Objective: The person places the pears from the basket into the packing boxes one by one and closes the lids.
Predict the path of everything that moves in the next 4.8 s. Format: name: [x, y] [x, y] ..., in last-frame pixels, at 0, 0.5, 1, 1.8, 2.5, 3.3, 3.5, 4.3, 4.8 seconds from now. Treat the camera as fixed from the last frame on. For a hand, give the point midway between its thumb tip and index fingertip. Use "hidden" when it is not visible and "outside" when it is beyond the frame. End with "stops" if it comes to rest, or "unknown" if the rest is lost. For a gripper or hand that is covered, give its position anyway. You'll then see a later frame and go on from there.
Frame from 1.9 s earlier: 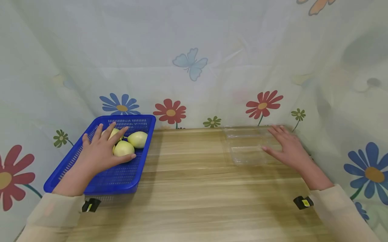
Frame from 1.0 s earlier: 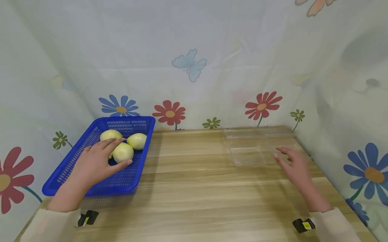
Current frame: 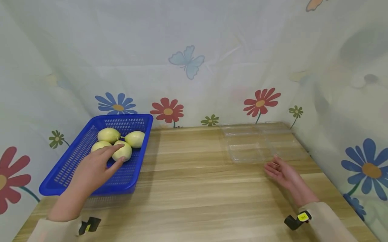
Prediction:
clear plastic clamshell box: [244, 146] [244, 146] [244, 146] [242, 145] [234, 147] [221, 150] [218, 150] [205, 151] [203, 151]
right hand: [266, 156] [265, 154] [262, 154] [258, 156] [250, 160] [237, 161] [232, 162] [218, 163] [216, 163]

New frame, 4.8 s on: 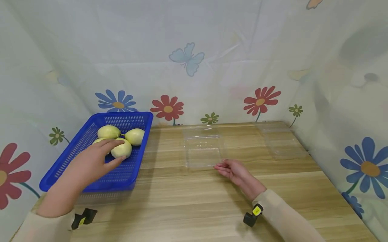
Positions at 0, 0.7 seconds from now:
left hand: [124, 150] [117, 126]

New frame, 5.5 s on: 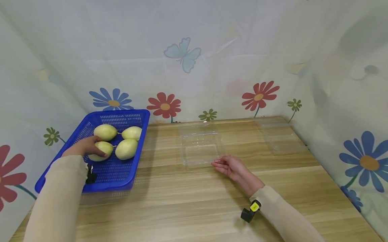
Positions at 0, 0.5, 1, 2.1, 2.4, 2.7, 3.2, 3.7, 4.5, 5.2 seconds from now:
pale yellow pear: hidden [101, 151] [101, 148] [97, 133] [97, 127] [96, 122] [99, 116] [110, 110] [137, 114] [156, 116]

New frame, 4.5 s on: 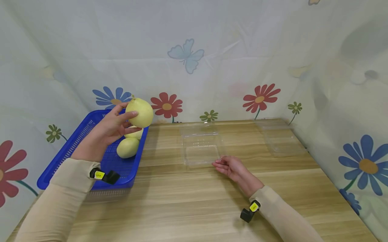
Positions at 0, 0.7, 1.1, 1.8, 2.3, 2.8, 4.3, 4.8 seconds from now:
pale yellow pear: [139, 113] [158, 115] [170, 111] [187, 115] [199, 122] [205, 129] [211, 142] [212, 143]
left hand: [136, 107] [153, 108] [164, 106] [181, 109] [192, 116] [199, 123] [206, 136] [206, 138]

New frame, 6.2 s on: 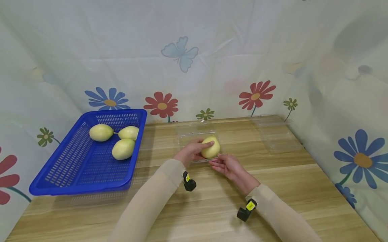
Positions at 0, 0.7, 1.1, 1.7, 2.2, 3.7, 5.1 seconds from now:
left hand: [207, 141] [206, 145] [204, 145] [199, 139] [198, 135] [182, 128] [133, 121]

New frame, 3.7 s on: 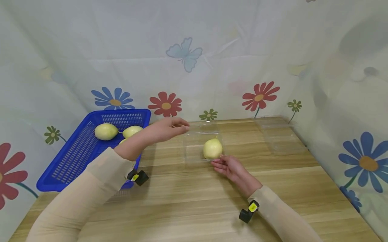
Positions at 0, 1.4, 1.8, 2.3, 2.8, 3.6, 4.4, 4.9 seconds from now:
left hand: [185, 128] [137, 120] [127, 128] [126, 136] [128, 139] [131, 145] stops

